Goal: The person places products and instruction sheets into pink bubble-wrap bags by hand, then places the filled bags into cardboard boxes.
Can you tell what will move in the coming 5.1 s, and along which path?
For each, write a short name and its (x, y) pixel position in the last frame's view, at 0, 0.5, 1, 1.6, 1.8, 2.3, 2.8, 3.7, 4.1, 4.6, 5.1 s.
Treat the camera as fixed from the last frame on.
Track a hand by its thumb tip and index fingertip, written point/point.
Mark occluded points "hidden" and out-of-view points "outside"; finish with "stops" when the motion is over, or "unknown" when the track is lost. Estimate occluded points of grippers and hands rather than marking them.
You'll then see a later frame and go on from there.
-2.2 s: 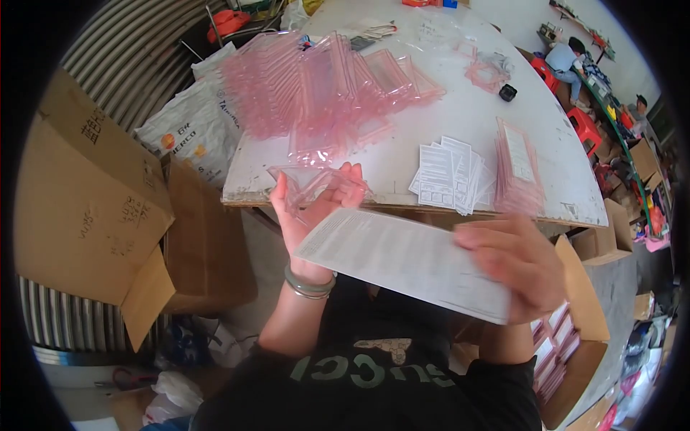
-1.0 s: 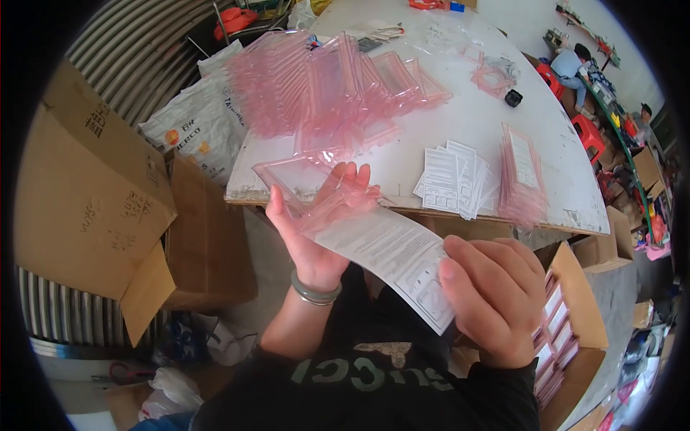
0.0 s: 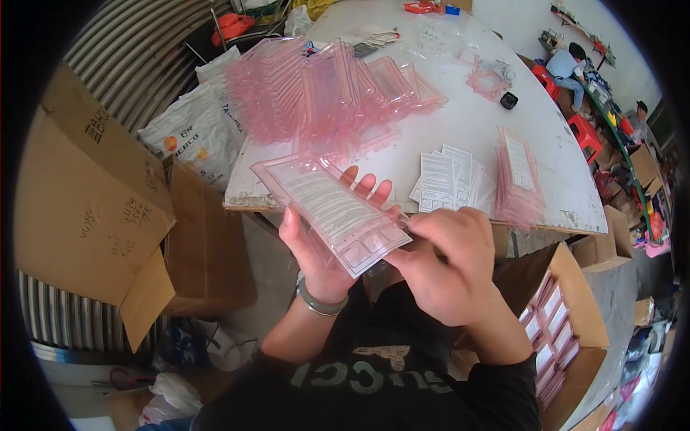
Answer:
clear pink-edged plastic pouch: (327, 210) (329, 208) (334, 204) (387, 205) (530, 144) (519, 157) stops
white instruction sheet: (336, 215) (334, 205) (337, 201) (390, 204) (533, 144) (520, 157) stops
clear pink-edged plastic pouch: hidden hidden hidden hidden hidden hidden (294, 211) (306, 202) (295, 207) (300, 200) (288, 187)
left hand: (270, 208)/(347, 166) (293, 223)/(365, 165) (316, 224)/(371, 165) (346, 192)/(416, 185) (386, 187)/(418, 183) (336, 192)/(344, 179) (269, 235)/(327, 146) (249, 212)/(320, 177) (249, 222)/(315, 170) (260, 219)/(333, 170) (259, 191)/(315, 173)
right hand: (406, 255)/(409, 243) (408, 254)/(409, 234) (401, 250)/(406, 239) (460, 246)/(459, 224) (557, 204)/(558, 180) (358, 105)/(374, 100) (388, 169)/(382, 184) (329, 233)/(335, 220) (327, 266)/(329, 221) (339, 285)/(332, 218) (399, 243)/(404, 200)

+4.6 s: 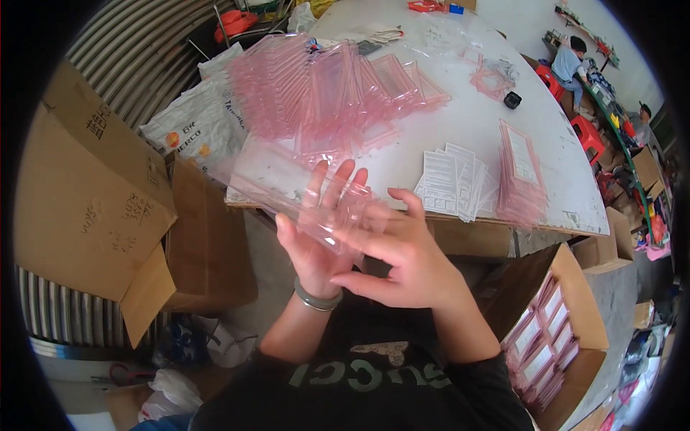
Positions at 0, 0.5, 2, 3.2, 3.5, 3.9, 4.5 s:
clear pink-edged plastic pouch: (302, 196) (289, 183) (306, 191) (323, 197) (328, 189) (493, 148) (522, 153)
white instruction sheet: hidden hidden (348, 246) (323, 192) (329, 188) (496, 145) (523, 153)
left hand: (262, 215)/(336, 166) (261, 187)/(318, 170) (259, 198)/(342, 169) (276, 234)/(370, 169) (293, 212)/(371, 172) (364, 211)/(391, 182) (321, 171)/(309, 154)
right hand: (341, 282)/(334, 214) (402, 241)/(407, 198) (412, 274)/(408, 247) (376, 250)/(378, 234) (380, 256)/(370, 236) (519, 218)/(523, 192) (391, 135)/(381, 113)

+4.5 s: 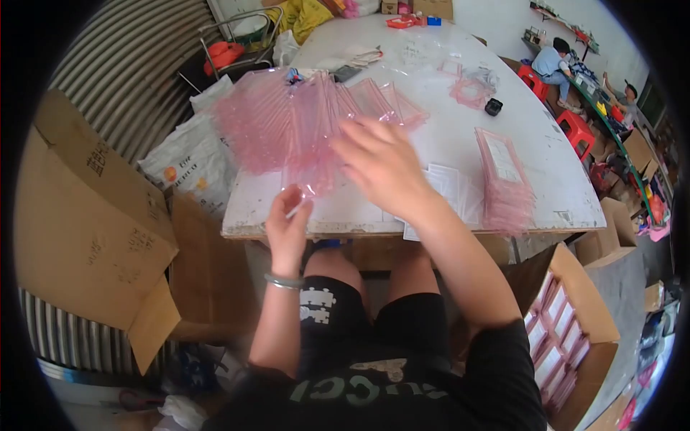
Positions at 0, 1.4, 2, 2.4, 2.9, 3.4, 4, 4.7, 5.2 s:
clear pink-edged plastic pouch: (313, 140) (300, 231) (276, 226) (270, 228) (288, 227) (304, 225) (304, 224) (306, 234) (300, 236)
white instruction sheet: hidden hidden hidden hidden hidden (429, 200) (354, 262) (316, 253) (312, 243)
left hand: (305, 203)/(293, 187) (257, 233)/(321, 203) (261, 240)/(288, 199) (269, 252)/(285, 195) (270, 231)/(303, 200) (266, 220)/(317, 203) (264, 223)/(324, 202) (268, 237)/(334, 204) (285, 254)/(342, 202)
right hand: (361, 164)/(349, 145) (328, 255)/(329, 239) (315, 281)/(313, 245) (311, 307)/(301, 251) (328, 287)/(319, 254) (441, 227)/(437, 223) (419, 271)/(417, 257) (363, 280)/(357, 266) (363, 288)/(358, 268)

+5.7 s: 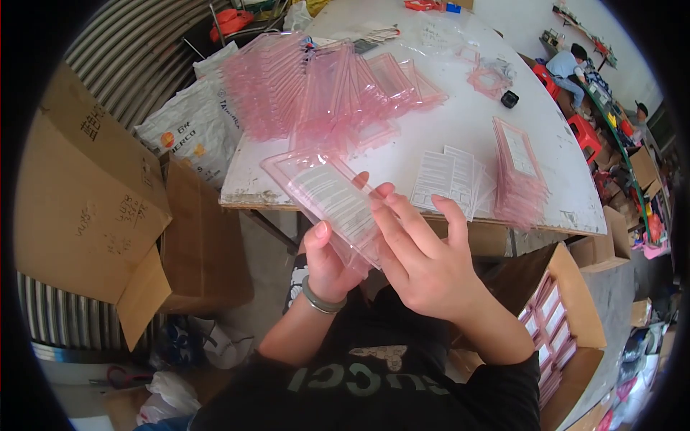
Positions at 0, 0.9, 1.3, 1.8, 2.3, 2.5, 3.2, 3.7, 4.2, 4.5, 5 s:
clear pink-edged plastic pouch: (329, 201) (325, 200) (329, 200) (321, 199) (316, 203) (313, 199) (321, 200) (332, 203) (338, 193) (510, 165) (522, 151)
white instruction sheet: (340, 207) (328, 200) (332, 200) (332, 203) (330, 210) (317, 204) (324, 196) (333, 197) (338, 192) (510, 163) (524, 151)
left hand: (315, 220)/(367, 175) (275, 203)/(347, 166) (287, 210)/(352, 167) (295, 223)/(352, 165) (303, 223)/(345, 168) (267, 210)/(337, 167) (293, 220)/(363, 178) (300, 225)/(372, 174) (298, 206)/(378, 176) (370, 201)/(399, 175) (305, 201)/(302, 185)
right hand: (389, 255)/(392, 236) (374, 272)/(374, 247) (364, 278)/(362, 243) (347, 296)/(343, 245) (343, 289)/(345, 253) (356, 288)/(356, 261) (375, 235)/(377, 222) (384, 230)/(389, 215) (389, 277)/(382, 248) (540, 214)/(542, 191) (546, 184)/(543, 166)

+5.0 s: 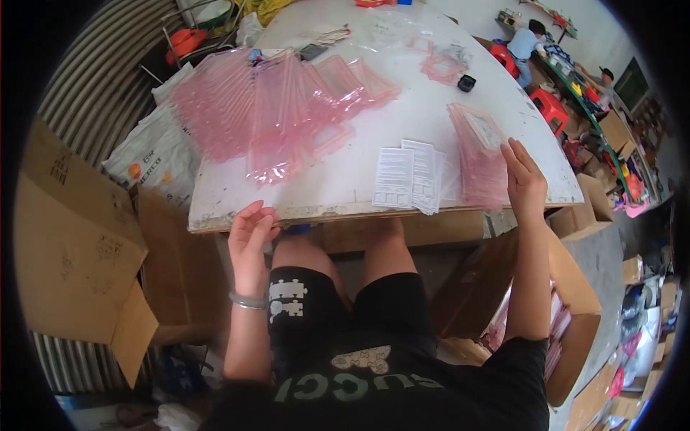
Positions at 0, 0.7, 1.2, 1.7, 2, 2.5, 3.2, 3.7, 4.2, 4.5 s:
clear pink-edged plastic pouch: hidden (276, 101) (286, 104) (252, 159) (249, 206) (247, 208) (249, 219) (234, 221) (227, 207) (241, 210)
left hand: (265, 218)/(261, 203) (273, 230)/(272, 212) (273, 198)/(282, 182) (214, 175)/(290, 136) (209, 208)/(274, 174) (214, 214)/(270, 180) (221, 222)/(268, 195) (220, 229)/(252, 193) (230, 231)/(251, 184) (221, 215)/(246, 191)
right hand: (510, 164)/(504, 146) (288, 125)/(282, 113) (321, 104)/(313, 99) (336, 172)/(329, 166) (311, 224)/(306, 208) (290, 226)/(291, 212) (291, 240)/(290, 231) (271, 258)/(268, 224) (268, 298)/(250, 228) (277, 284)/(264, 242)

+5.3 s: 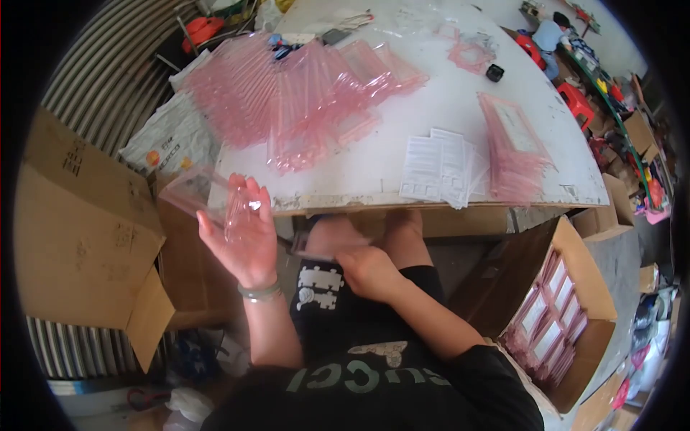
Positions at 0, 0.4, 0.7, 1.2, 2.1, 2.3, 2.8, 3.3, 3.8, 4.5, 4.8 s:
clear pink-edged plastic pouch: (210, 203) (227, 200) (235, 195) (258, 186) (241, 196) (239, 196) (264, 200) (310, 187) (329, 183) (524, 98) (499, 104)
clear pink-edged plastic pouch: (329, 246) (391, 149) (381, 162) stops
white instruction sheet: (422, 168) (422, 168) (419, 165) (458, 88) (312, 255) (321, 247) (275, 197) (312, 182) (327, 177) (528, 97) (500, 99)
left hand: (194, 218)/(233, 177) (203, 217)/(246, 173) (215, 212)/(262, 175) (237, 193)/(283, 169) (205, 205)/(266, 166) (203, 210)/(267, 166) (238, 218)/(304, 160) (293, 227)/(354, 160) (312, 225)/(369, 161) (385, 170)/(377, 134) (284, 170)/(273, 151)
right hand: (346, 270)/(338, 251) (353, 171)/(360, 137) (435, 205)/(431, 170) (509, 124)/(503, 123) (387, 262)/(383, 250) (399, 255)/(395, 240) (346, 234)/(341, 215) (376, 229)/(381, 209) (396, 227)/(397, 209) (558, 153)/(552, 126) (494, 162)/(496, 115)

